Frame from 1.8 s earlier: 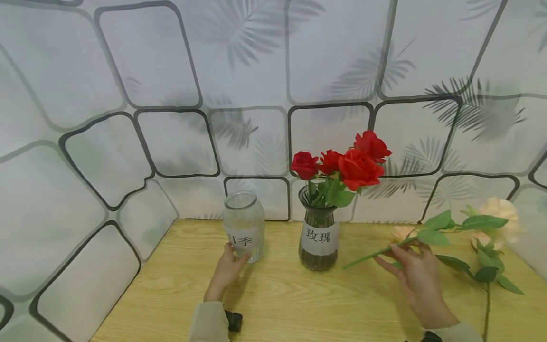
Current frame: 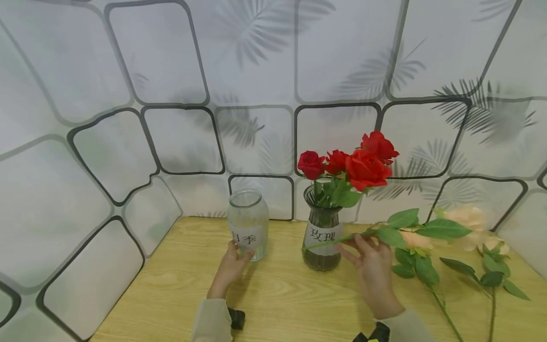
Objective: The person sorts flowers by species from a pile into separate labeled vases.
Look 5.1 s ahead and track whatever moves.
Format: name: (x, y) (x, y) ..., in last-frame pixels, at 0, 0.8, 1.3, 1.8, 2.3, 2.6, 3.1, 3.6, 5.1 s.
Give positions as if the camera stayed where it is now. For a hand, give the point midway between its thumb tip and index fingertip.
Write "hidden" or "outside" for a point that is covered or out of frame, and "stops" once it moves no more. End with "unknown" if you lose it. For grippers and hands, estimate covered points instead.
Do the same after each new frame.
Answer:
peach rose with large green leaves: (410, 229) (399, 236) (393, 238) (387, 234) (377, 233) (372, 229) (357, 218) (337, 207) (285, 185)
right hand: (358, 231) (337, 229) (326, 226) (318, 220) (309, 213) (304, 209) (293, 201) (276, 200) (246, 199)

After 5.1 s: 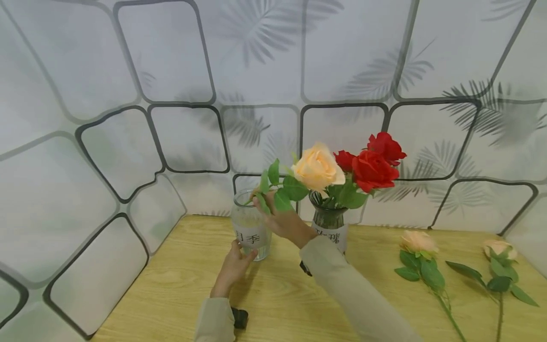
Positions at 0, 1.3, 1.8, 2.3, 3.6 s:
peach rose with large green leaves: (291, 185) (256, 180) (264, 179) stops
right hand: (251, 198) (261, 191) (274, 208) (283, 223) (357, 249)

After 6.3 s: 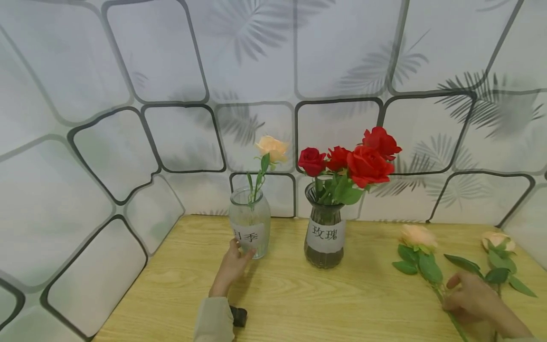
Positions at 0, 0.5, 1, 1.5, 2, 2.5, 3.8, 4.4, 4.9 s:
open peach rose with green stem: (429, 269) (428, 266) (428, 263) (427, 260) (436, 250) (438, 238) (426, 224) (406, 218) (395, 220)

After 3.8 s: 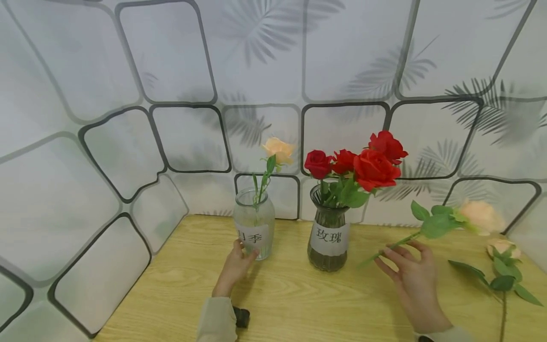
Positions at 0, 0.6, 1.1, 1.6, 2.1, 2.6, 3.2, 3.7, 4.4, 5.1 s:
open peach rose with green stem: (432, 229) (411, 222) (400, 224) (388, 221) (377, 215) (359, 223) (341, 222) (323, 218) (288, 175) (261, 168)
right hand: (397, 243) (373, 233) (357, 227) (347, 219) (332, 208) (309, 209) (295, 203) (283, 199) (265, 190) (258, 196)

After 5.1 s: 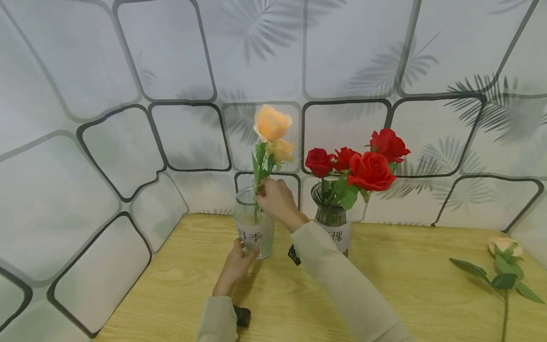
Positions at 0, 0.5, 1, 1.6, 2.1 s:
open peach rose with green stem: (262, 166) (254, 201) stops
right hand: (258, 195) (262, 197) (275, 211) (297, 229) (323, 244)

